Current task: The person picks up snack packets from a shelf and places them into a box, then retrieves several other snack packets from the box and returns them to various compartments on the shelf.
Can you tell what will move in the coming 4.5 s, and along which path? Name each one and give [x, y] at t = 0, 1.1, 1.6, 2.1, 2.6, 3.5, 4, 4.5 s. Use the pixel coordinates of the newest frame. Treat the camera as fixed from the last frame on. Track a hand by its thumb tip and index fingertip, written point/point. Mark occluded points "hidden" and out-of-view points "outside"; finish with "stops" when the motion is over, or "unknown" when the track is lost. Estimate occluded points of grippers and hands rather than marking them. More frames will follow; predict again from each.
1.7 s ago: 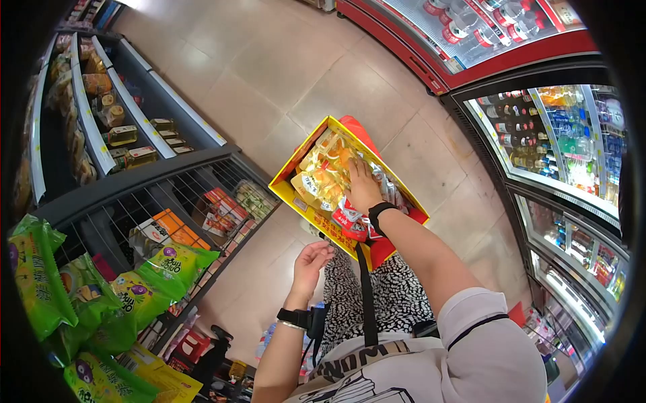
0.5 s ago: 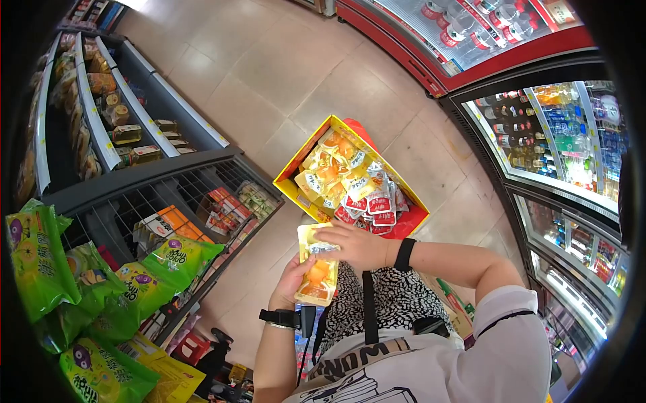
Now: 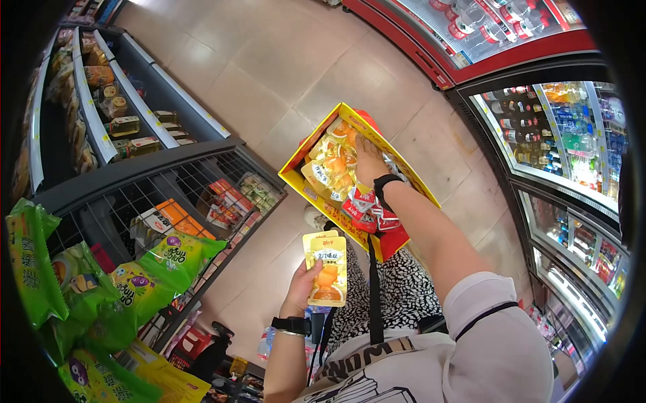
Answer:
gold snack packets: [326, 269] [319, 272] [322, 273] [324, 271] [325, 271] [286, 297] [267, 352] [247, 385]
gold snack packets: hidden [340, 163] [345, 179] [355, 193] [362, 199] [353, 312] [329, 355] [249, 394]
left hand: [320, 262]/[324, 255] [314, 265]/[317, 258] [316, 267]/[320, 259] [319, 265]/[321, 256] [320, 265]/[323, 257] [287, 308]/[292, 286] [274, 364]/[266, 338] [243, 391]/[237, 378]
right hand: [362, 160]/[361, 136] [344, 183]/[339, 153] [356, 190]/[353, 162] [367, 196]/[363, 186] [374, 194]/[371, 191] [361, 304]/[343, 277] [334, 355]/[328, 337] [270, 402]/[273, 395]

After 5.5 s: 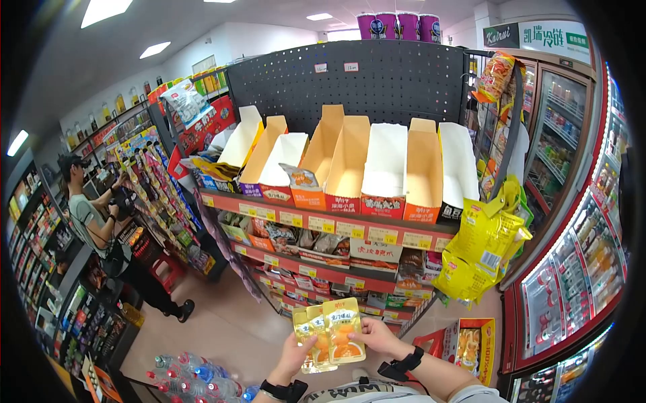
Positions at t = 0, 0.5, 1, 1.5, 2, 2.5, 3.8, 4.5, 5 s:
gold snack packets: [314, 338] [324, 313] [320, 297] [279, 274] [254, 265] [243, 273] [223, 144] [276, 160] [268, 165]
gold snack packets: [344, 330] [348, 316] [340, 305] [290, 285] [267, 274] [251, 156] [274, 165] [277, 146] [266, 154]
left hand: [315, 337]/[314, 329] [329, 313]/[329, 306] [326, 298]/[329, 294] [279, 277]/[285, 273] [252, 264]/[260, 261] [239, 264]/[248, 264] [213, 141]/[219, 133] [267, 161]/[271, 152] [261, 171]/[251, 148]
right hand: [349, 334]/[349, 333] [353, 321]/[366, 327] [352, 295]/[351, 295] [302, 280]/[302, 281] [278, 270]/[280, 268] [255, 160]/[263, 150] [279, 160]/[284, 157] [289, 155]/[285, 153] [283, 161]/[277, 148]

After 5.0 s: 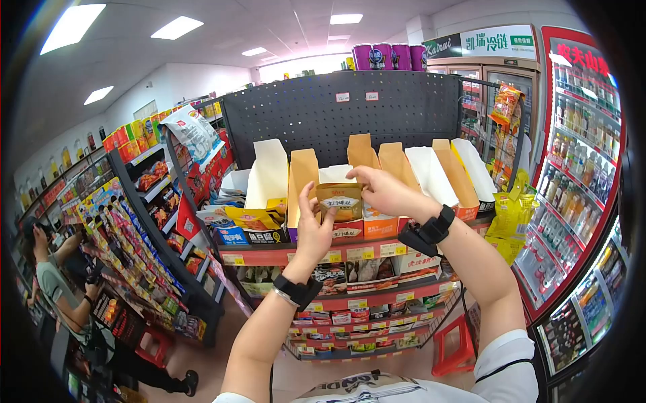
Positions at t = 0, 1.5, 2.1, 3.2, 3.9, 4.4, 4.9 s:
gold snack packets: [339, 201] [371, 189] hidden hidden hidden hidden hidden
left hand: [333, 209]/[314, 185] [353, 395]/[350, 395] [425, 367]/[422, 367] [454, 346]/[451, 347] [459, 371]/[455, 372] [457, 370]/[454, 371] [462, 362]/[460, 362]
right hand: [367, 193]/[351, 180] [521, 363]/[528, 348] [527, 362]/[532, 351] [511, 328]/[510, 328] [488, 333]/[488, 335] [493, 311]/[492, 304] [490, 312]/[488, 311]

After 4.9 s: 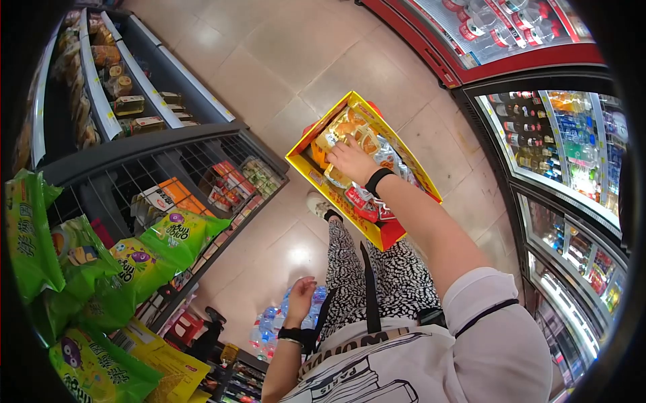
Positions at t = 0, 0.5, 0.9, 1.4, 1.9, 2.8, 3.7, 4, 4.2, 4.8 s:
gold snack packets: [336, 164] [337, 224] [309, 258] [308, 274] [306, 272] [303, 266] [327, 350] [299, 377] [275, 394] outside
gold snack packets: hidden [348, 133] [348, 133] [338, 141] [344, 165] [360, 170] [320, 380] outside outside outside
left hand: [314, 285]/[313, 279] [331, 263]/[308, 236] [320, 262]/[316, 254] [314, 277]/[315, 276] unknown
right hand: [338, 162]/[334, 158] [337, 220]/[335, 203] [312, 206]/[315, 199] [347, 134]/[335, 122] [345, 154]/[340, 152] [365, 170]/[363, 152] [330, 347]/[320, 322] [290, 389]/[287, 372] [263, 396]/[260, 384] outside

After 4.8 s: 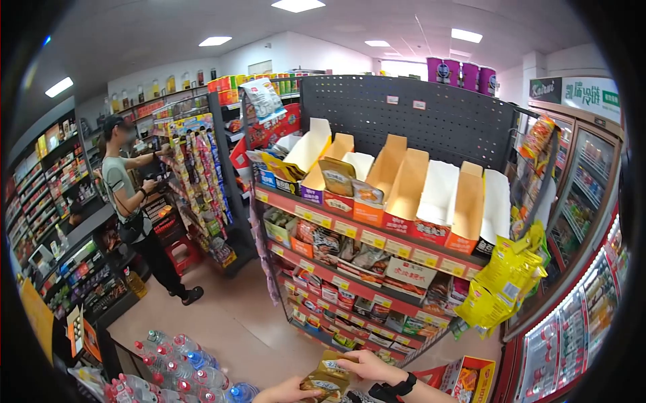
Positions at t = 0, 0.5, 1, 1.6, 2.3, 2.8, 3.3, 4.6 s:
gold snack packets: [323, 385] [337, 335] [322, 300] [289, 222] [290, 199] [322, 152] [347, 165] [335, 171]
gold snack packets: [336, 367] [350, 317] [354, 300] [337, 183] [341, 163] [366, 162] [344, 157] hidden
left hand: [323, 394]/[329, 377] [342, 343]/[347, 331] [326, 305]/[331, 296] [292, 230]/[299, 220] [294, 207]/[303, 196] [325, 157]/[329, 150] [346, 168]/[350, 160] [331, 189]/[324, 156]
right hand: [337, 365]/[335, 364] [350, 325]/[347, 320] [359, 301]/[357, 298] [354, 186]/[351, 175] [350, 153]/[354, 154] [360, 155]/[369, 145] [363, 156]/[362, 154] [349, 192]/[360, 160]

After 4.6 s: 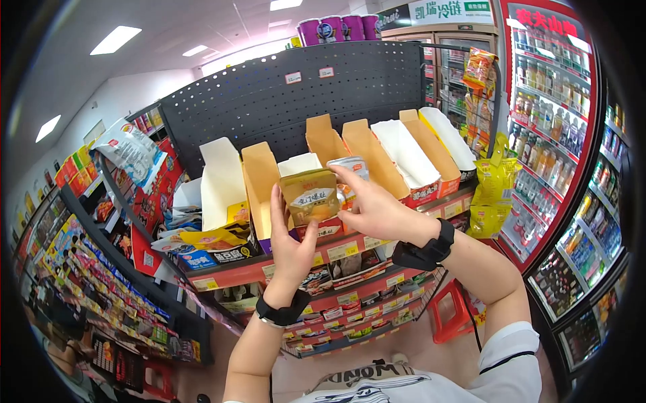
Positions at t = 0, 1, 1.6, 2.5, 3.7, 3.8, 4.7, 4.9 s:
gold snack packets: [311, 196] [330, 196] [330, 196] hidden hidden hidden hidden hidden
red and white snack packet: hidden hidden hidden hidden [489, 282] [489, 282] [493, 279] [495, 269]
left hand: [311, 222]/[278, 185] [398, 319]/[393, 300] [457, 341]/[454, 331] [488, 278]/[486, 275] [488, 291]/[487, 291] [489, 289]/[488, 289] [490, 292]/[489, 292] [493, 287]/[488, 287]
right hand: [347, 210]/[335, 163] [495, 340]/[497, 319] [516, 357]/[519, 348] [526, 299]/[526, 297] [490, 284]/[487, 279] [489, 285]/[486, 283] [497, 282]/[496, 282] [496, 271]/[495, 270]

